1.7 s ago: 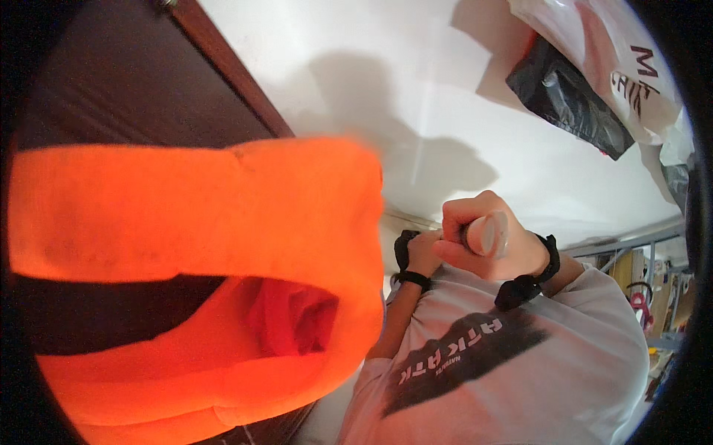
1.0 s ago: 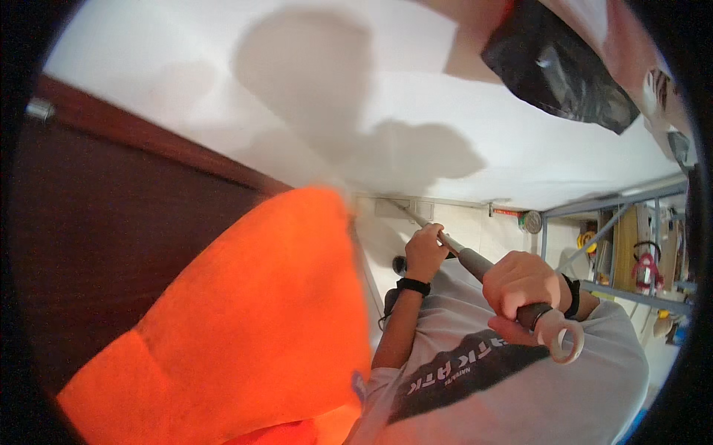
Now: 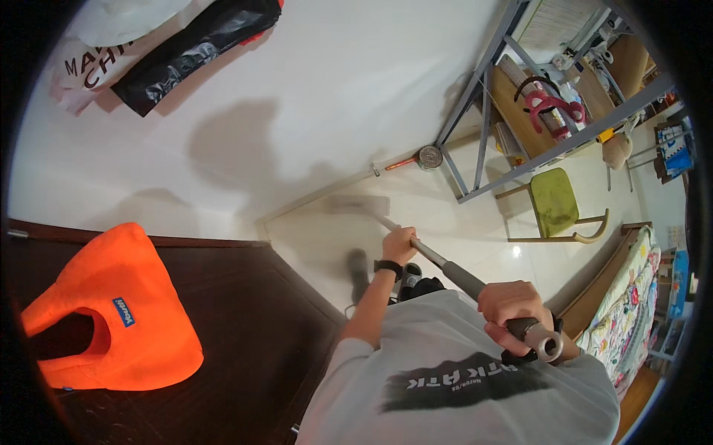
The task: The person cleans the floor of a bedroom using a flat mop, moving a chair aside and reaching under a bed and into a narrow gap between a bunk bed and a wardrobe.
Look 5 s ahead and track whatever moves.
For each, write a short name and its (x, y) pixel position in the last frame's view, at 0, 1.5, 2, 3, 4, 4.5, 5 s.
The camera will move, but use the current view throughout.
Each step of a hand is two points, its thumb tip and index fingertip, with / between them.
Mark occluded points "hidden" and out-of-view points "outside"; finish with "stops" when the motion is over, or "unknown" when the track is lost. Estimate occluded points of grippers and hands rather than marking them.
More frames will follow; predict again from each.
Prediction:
flat mop with grey handle: (435, 258) (361, 267) (341, 288) (509, 307) (478, 253) (500, 280) (508, 286)
left hand: (417, 240)/(415, 240) (378, 258)/(371, 259) (333, 259)/(329, 260) (477, 286)/(475, 284) (448, 238)/(447, 234) (468, 257)/(467, 254) (474, 264)/(472, 260)
right hand: (492, 326)/(509, 327) (373, 382)/(400, 381) (360, 336)/(389, 338) (585, 377)/(580, 388) (550, 308)/(541, 327) (560, 338)/(556, 352) (564, 343)/(557, 358)

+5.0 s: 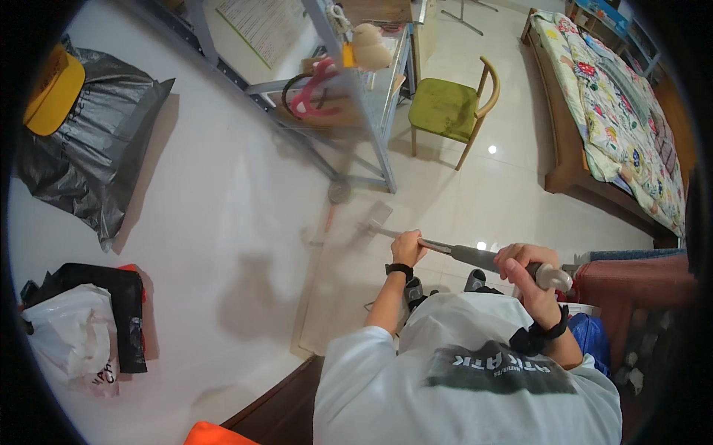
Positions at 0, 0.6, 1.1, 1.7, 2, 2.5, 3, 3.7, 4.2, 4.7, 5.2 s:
flat mop with grey handle: (438, 247) (442, 231) (547, 266) (547, 205) (512, 153) (449, 127) (484, 123) (540, 127) (524, 152) (567, 189) (555, 210)
left hand: (420, 244)/(416, 244) (418, 227)/(417, 226) (514, 267)/(511, 265) (507, 201)/(508, 201) (471, 160)/(472, 161) (424, 130)/(421, 138) (453, 139)/(446, 141) (510, 146)/(503, 147) (495, 175)/(491, 170) (532, 211)/(531, 203) (511, 201)/(510, 195)
right hand: (504, 262)/(515, 278) (506, 256)/(515, 269) (631, 282)/(631, 298) (623, 249)/(630, 250) (583, 153)/(589, 158) (499, 117)/(507, 117) (541, 110)/(547, 107) (605, 115)/(610, 111) (597, 141)/(603, 144) (643, 194)/(647, 199) (611, 229)/(617, 226)

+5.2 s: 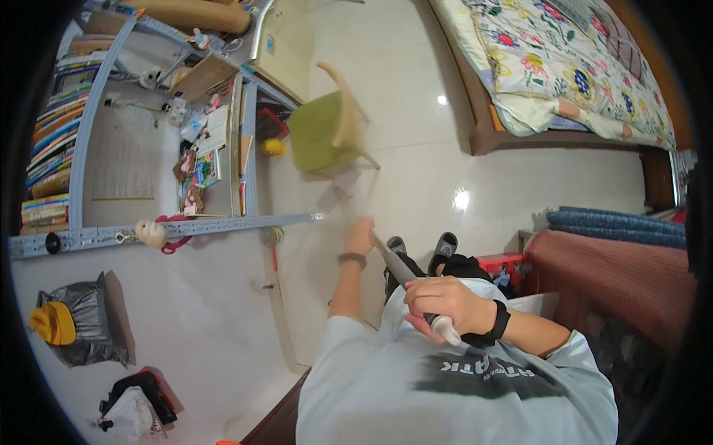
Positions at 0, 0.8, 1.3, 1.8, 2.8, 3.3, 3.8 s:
flat mop with grey handle: (390, 258) (424, 263) (442, 255) (494, 234) (446, 203) (461, 205) (399, 125)
wooden chair with green seat: (326, 132) (326, 132) (326, 132) (326, 132) (308, 125) (287, 140) (281, 145)
left hand: (373, 231)/(372, 225) (410, 244)/(407, 239) (424, 236)/(420, 232) (460, 211)/(464, 193) (323, 138)/(321, 138) (295, 156)/(291, 155) (284, 177)/(280, 176)
right hand: (419, 316)/(427, 314) (485, 337)/(498, 341) (498, 321)/(510, 326) (595, 314)/(596, 317) (609, 319)/(602, 328) (623, 295)/(623, 288) (590, 61)/(588, 86)

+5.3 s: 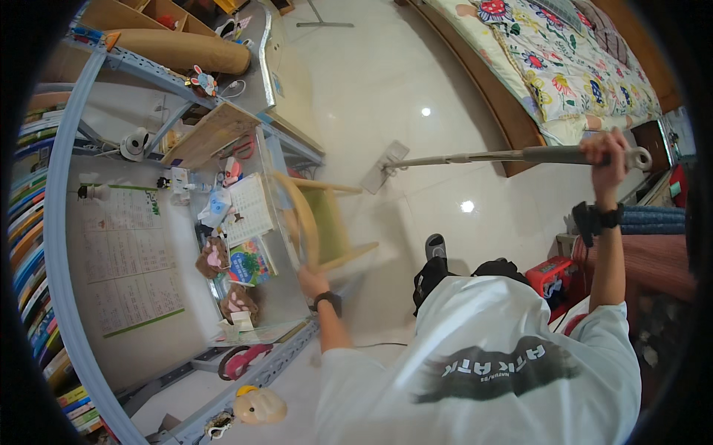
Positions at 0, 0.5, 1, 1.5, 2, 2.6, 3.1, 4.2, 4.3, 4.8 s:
flat mop with grey handle: (490, 157) (553, 198) (535, 176) (573, 292) (608, 326) (579, 293) (589, 343) (651, 224) (653, 201) (639, 180)
wooden chair with green seat: (312, 225) (327, 216) (319, 222) (310, 205) (310, 205) (310, 205) (310, 205) (310, 205) (310, 205) hidden
left hand: (317, 266)/(311, 265) (351, 257)/(344, 253) (368, 256)/(356, 246) (503, 264)/(506, 237) (576, 314)/(579, 307) (551, 273)/(553, 270) (574, 325)/(567, 322) (631, 228)/(631, 228) (636, 219)/(635, 219) (624, 202)/(624, 203)
right hand: (610, 136)/(607, 149) (686, 184)/(680, 201) (665, 166)/(653, 179) (578, 325)/(584, 331) (644, 372)/(644, 377) (599, 361)/(602, 365) (608, 412)/(607, 416) (675, 280)/(666, 280) (673, 263)/(668, 253) (639, 233)/(635, 239)

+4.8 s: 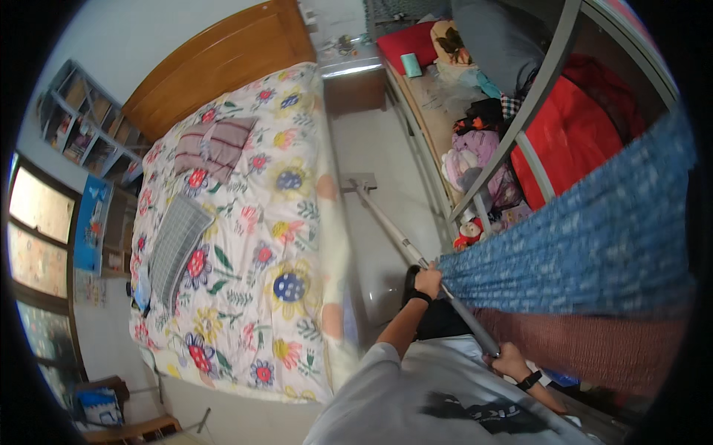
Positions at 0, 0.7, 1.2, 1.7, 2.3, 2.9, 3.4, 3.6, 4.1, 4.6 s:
flat mop with grey handle: (412, 251) (380, 163) (372, 174) (377, 223) (383, 287) (377, 237) (361, 205) (365, 215) (373, 238) (396, 302)
left hand: (436, 279)/(436, 275) (394, 182)/(392, 180) (370, 179)/(369, 175) (390, 250)/(389, 244) (424, 333)/(423, 334) (399, 265)/(401, 263) (371, 222)/(369, 221) (361, 216)/(360, 213) (388, 260)/(391, 253) (450, 350)/(449, 349)
right hand: (484, 356)/(489, 351) (436, 216)/(444, 214) (408, 209)/(416, 208) (435, 295)/(441, 291) (486, 377)/(491, 379) (435, 316)/(445, 318) (404, 262)/(408, 264) (391, 246)/(395, 247) (414, 294)/(420, 300) (482, 399)/(486, 401)

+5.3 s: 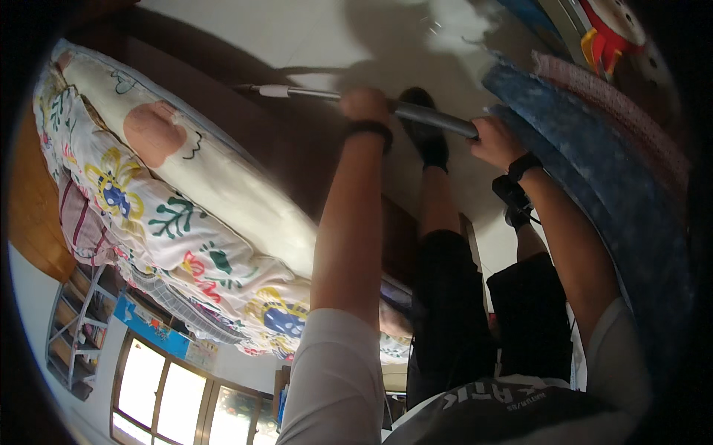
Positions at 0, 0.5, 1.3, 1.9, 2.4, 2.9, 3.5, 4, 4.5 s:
flat mop with grey handle: (329, 96) (446, 166) (443, 156) (448, 194) (533, 203) (502, 230) (540, 247) (566, 229) (528, 251)
left hand: (383, 105)/(375, 109) (517, 197)/(514, 184) (534, 200)/(530, 198) (477, 198)/(473, 187) (622, 273)/(621, 273) (558, 253)/(559, 253) (596, 286)/(595, 283) (631, 301)/(629, 304) (554, 252)/(554, 249)
right hand: (473, 140)/(478, 134) (570, 240)/(576, 239) (582, 234)/(587, 231) (549, 213)/(551, 205) (645, 295)/(648, 299) (600, 270)/(602, 267) (622, 304)/(627, 302) (651, 320)/(653, 320) (599, 258)/(600, 256)

